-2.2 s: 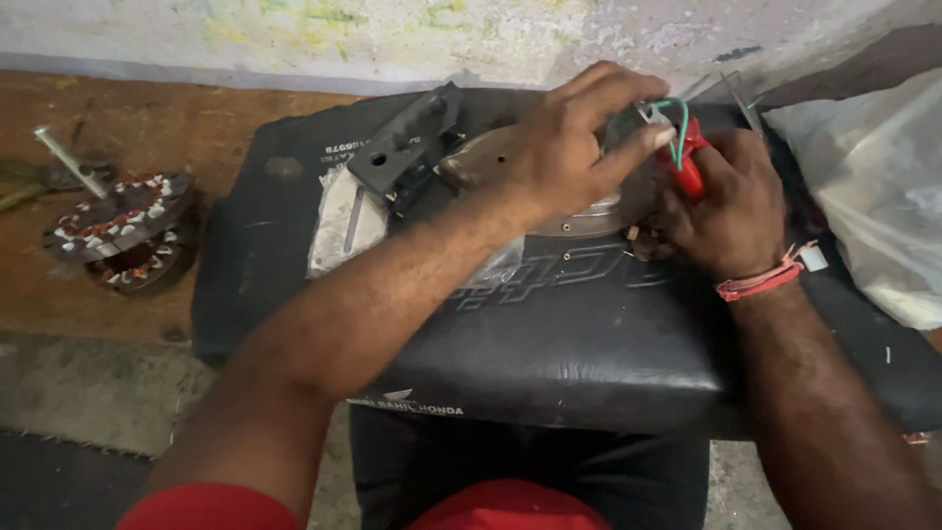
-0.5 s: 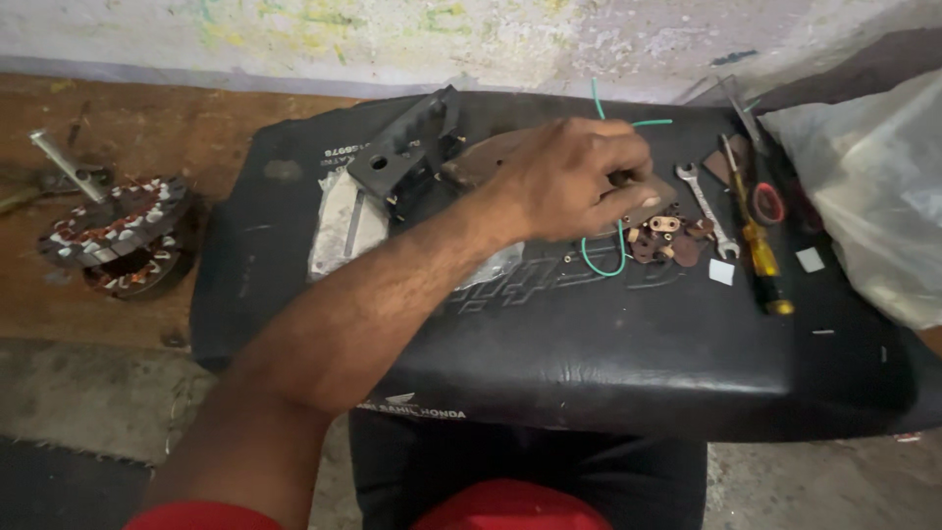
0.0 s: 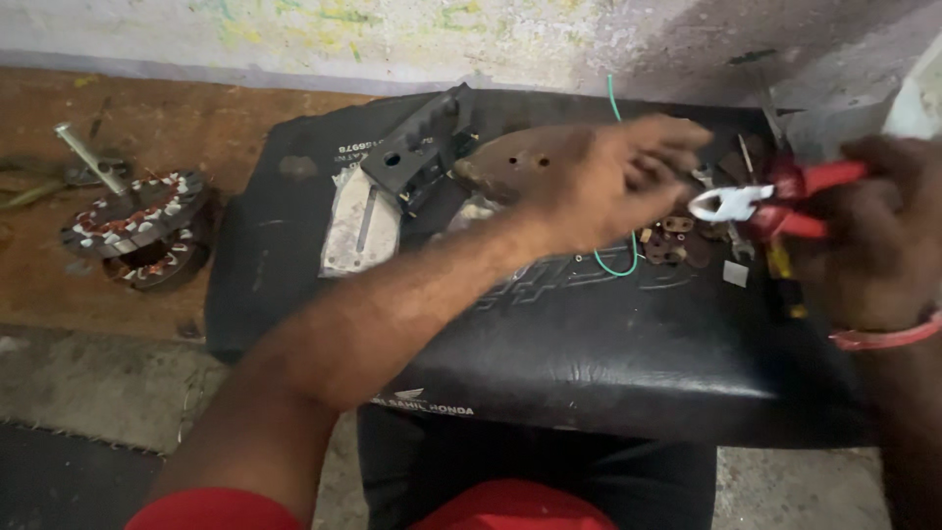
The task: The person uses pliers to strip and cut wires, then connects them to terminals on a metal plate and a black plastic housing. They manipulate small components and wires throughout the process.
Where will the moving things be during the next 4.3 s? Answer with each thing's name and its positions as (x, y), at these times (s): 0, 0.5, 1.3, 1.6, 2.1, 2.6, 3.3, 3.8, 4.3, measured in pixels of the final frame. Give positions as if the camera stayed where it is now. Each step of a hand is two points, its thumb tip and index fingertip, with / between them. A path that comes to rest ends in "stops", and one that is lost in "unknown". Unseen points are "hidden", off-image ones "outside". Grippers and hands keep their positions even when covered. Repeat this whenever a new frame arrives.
red-handled cutting pliers: (777, 202) (732, 238) (745, 264) (754, 251) (746, 236) (737, 234) (728, 234) (774, 267) (780, 252)
long white insulating sleeve: hidden hidden (840, 169) (838, 166) (851, 162) (857, 168) (859, 172) (840, 153) (836, 161)
short white sleeve piece: hidden hidden hidden hidden hidden (735, 147) (725, 124) (723, 116) (720, 127)
large white plastic bag: (905, 125) (838, 199) stops
left hand: (684, 199)/(699, 142) (730, 250)/(735, 217) (716, 181)/(727, 162) (715, 181)/(728, 160) (762, 181)/(771, 153) (748, 162)/(761, 162) (749, 139)/(764, 139) (753, 138)/(761, 142) (748, 147)/(759, 149)
right hand: (784, 210)/(822, 190) (738, 232)/(786, 228) (739, 319)/(711, 289) (736, 306)/(711, 275) (719, 265)/(702, 243) (719, 256)/(695, 229) (683, 266)/(675, 250) (736, 290)/(758, 255) (760, 278)/(742, 251)

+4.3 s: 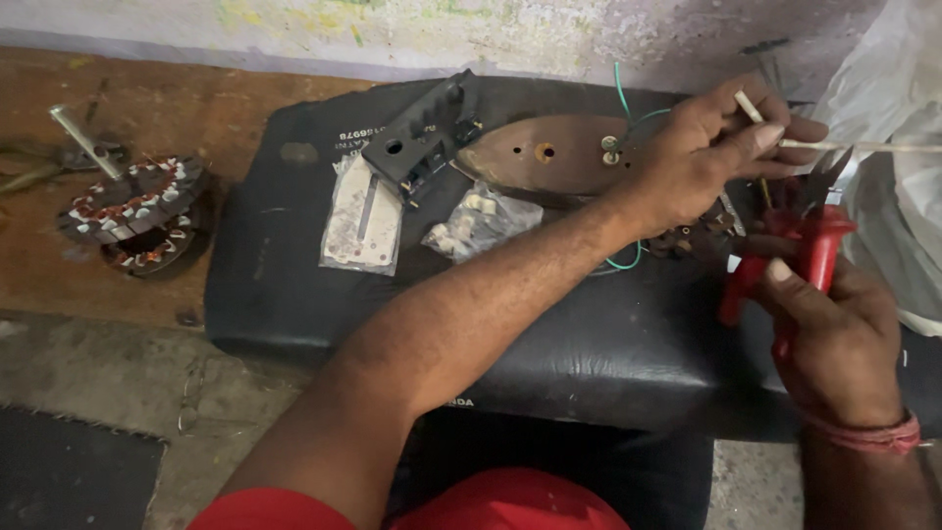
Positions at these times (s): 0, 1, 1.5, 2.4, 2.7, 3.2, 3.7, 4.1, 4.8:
red-handled cutting pliers: (802, 238) (795, 243) (776, 236) (772, 256) (827, 200) (829, 192) (832, 181) (835, 169) (835, 169)
long white insulating sleeve: (865, 146) (879, 165) (898, 158) hidden hidden hidden hidden hidden hidden
short white sleeve piece: (749, 107) hidden hidden hidden hidden (692, 203) stops
short white sleeve piece: hidden hidden (787, 138) (784, 125) (790, 120) (708, 55) (629, 10) (678, 60) (694, 38)
green wire lead: (621, 88) (621, 88) (621, 88) (621, 88) (621, 88) (621, 88) (621, 88) (631, 82) (652, 72)
left hand: (773, 130)/(784, 133) (804, 210)/(824, 157) (800, 165)/(806, 166) (797, 147)/(814, 122) (789, 144)/(805, 105) (688, 71)/(701, 45) (627, 28)/(610, 13) (647, 112)/(626, 108) (648, 101)/(644, 90)
right hand: (780, 265)/(761, 238) (756, 269)/(742, 256) (744, 265)/(721, 232) (747, 275)/(722, 238) (791, 237)/(873, 184) (732, 136)/(748, 112) (755, 7)/(758, 19) (681, 60)/(682, 54) (701, 40)/(721, 20)

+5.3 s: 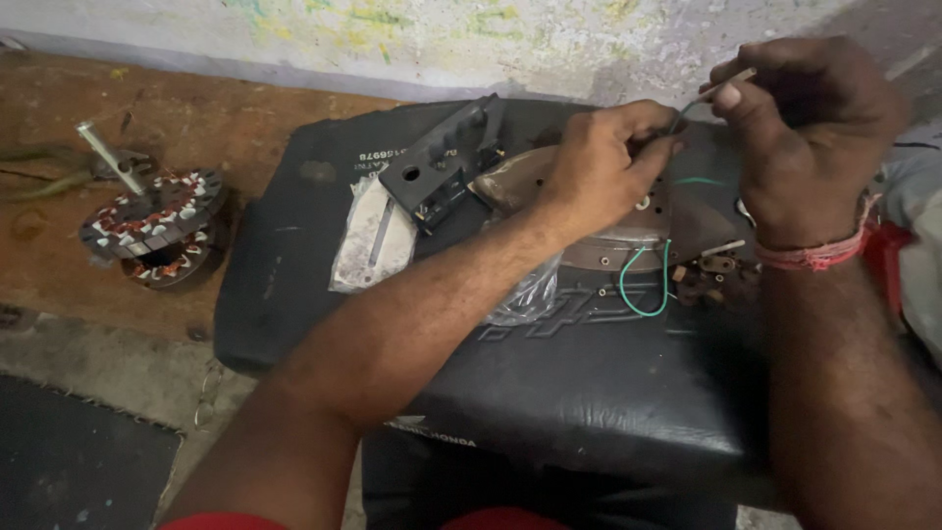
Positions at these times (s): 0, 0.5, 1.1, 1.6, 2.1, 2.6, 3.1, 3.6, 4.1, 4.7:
short white sleeve piece: (723, 247) (723, 247) (723, 247) (723, 247) (723, 247) (723, 247) (723, 247) (723, 247) (741, 202) (773, 120)
short white sleeve piece: (727, 84) (708, 106) (650, 168) (648, 172) (645, 177) stops
green wire lead: (681, 113) (685, 127) (650, 162) (681, 139) (622, 171) (636, 142) (630, 133) stops
green wire lead: (696, 181) (696, 181) (696, 181) (696, 181) (696, 181) (696, 181) (696, 181) (686, 138) (694, 124) (698, 131)
left hand: (672, 143)/(678, 132) (686, 150)/(689, 136) (630, 164)/(642, 131) (624, 186)/(631, 167) (623, 192)/(627, 166) (645, 185)/(642, 179) (644, 197)/(645, 170) (683, 162)/(660, 164) (678, 141)/(661, 149) (678, 147)/(666, 152)
right hand: (731, 84)/(753, 71) (716, 102)/(734, 82) (666, 184)/(669, 165) (666, 181)/(672, 178) (652, 196)/(642, 183) (760, 136)/(772, 123) (752, 220)/(766, 206) (741, 234)/(747, 217) (753, 224)/(759, 198) (765, 126)/(781, 123)

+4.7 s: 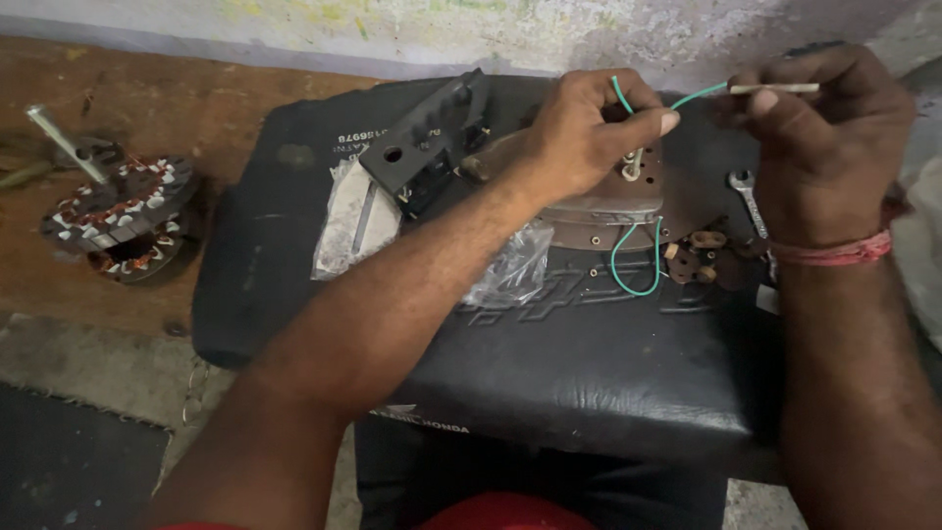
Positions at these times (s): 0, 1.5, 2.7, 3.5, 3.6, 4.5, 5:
short white sleeve piece: (774, 88) (695, 106) (672, 108) (651, 131) (651, 132) (661, 131) (651, 139)
green wire lead: (701, 94) (654, 129) (708, 87) (701, 105) (698, 113) (713, 91) (712, 110)
left hand: (673, 121)/(660, 128) (633, 153)/(629, 133) (627, 140)/(628, 136) (613, 145)/(624, 141) (617, 141)/(636, 134) (623, 155)/(637, 143) (454, 70)/(465, 48)
right hand: (764, 96)/(781, 93) (681, 116)/(681, 111) (661, 122)/(658, 116) (641, 151)/(654, 140) (668, 148)/(672, 119) (683, 102)/(685, 104) (815, 76)/(749, 87)

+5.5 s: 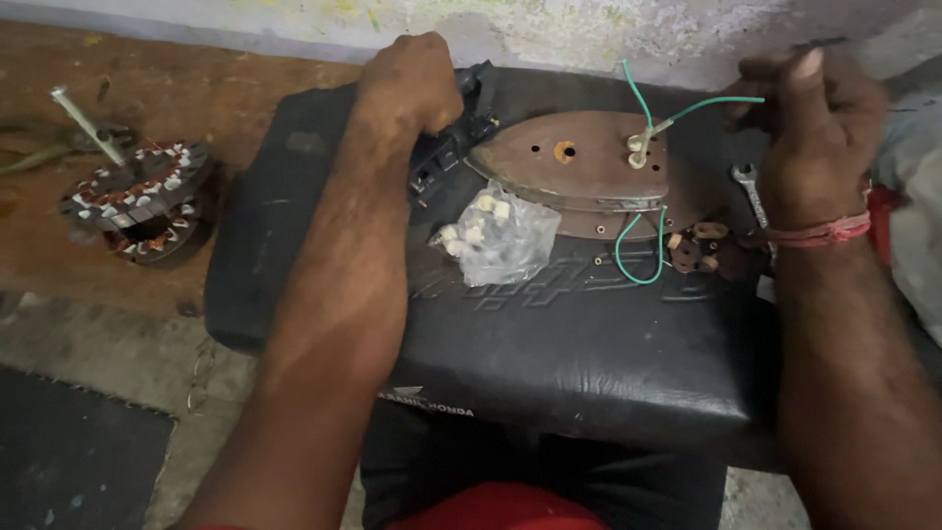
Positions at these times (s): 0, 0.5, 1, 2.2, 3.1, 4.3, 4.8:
red-handled cutting pliers: (882, 213) (882, 213) (882, 213) (863, 198) (753, 235) (737, 232) (735, 231)
black plastic iron handle: (449, 132) (497, 79) (658, 116) (631, 101) (629, 154) stops
left hand: (431, 97)/(432, 83) (498, 44)/outside (649, 97)/(649, 7) (633, 62)/outside (648, 115)/(649, 56) stops
right hand: (807, 74)/(756, 89) (844, 67)/(795, 89) (743, 108)/(725, 149) (821, 255)/(885, 263) (739, 283)/(746, 287) (723, 276)/(749, 264) (720, 276)/(746, 264)

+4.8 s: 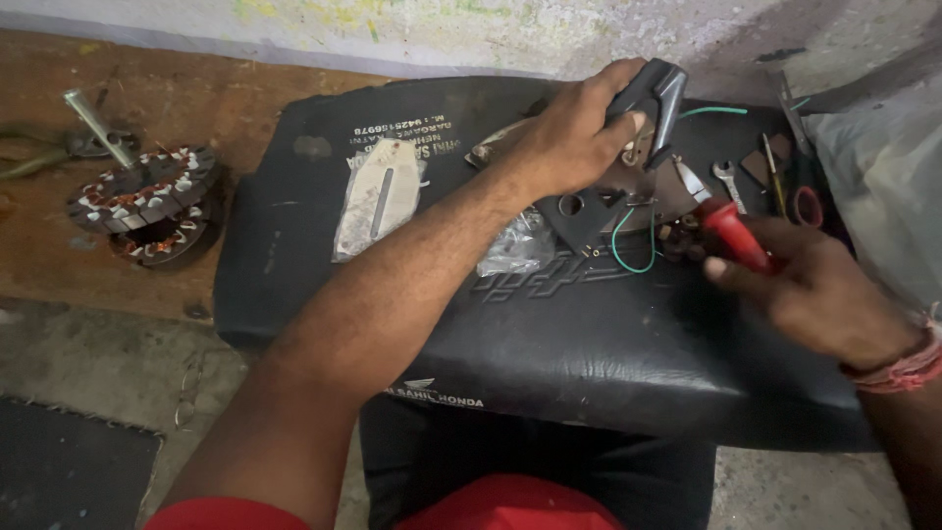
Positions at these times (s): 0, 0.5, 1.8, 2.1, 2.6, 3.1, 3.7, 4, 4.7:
red-handled cutting pliers: (721, 221) (723, 224) (730, 218) (725, 214) (726, 223) (794, 182) (801, 184) (802, 183) (859, 198)
left hand: (638, 117)/(638, 65) (640, 120)/(641, 67) (633, 121)/(634, 67) (638, 122)/(636, 69) (637, 124)/(640, 71) (559, 32)/(544, 2) (127, 162)/(112, 170) (104, 164)/(86, 173) (338, 14)/(304, 14)
right hand: (708, 264)/(731, 253) (707, 263)/(723, 247) (719, 276)/(731, 225) (713, 265)/(725, 231) (719, 268)/(733, 241) (768, 239)/(802, 211) (767, 234)/(792, 219) (773, 235)/(798, 218) (714, 254)/(776, 203)

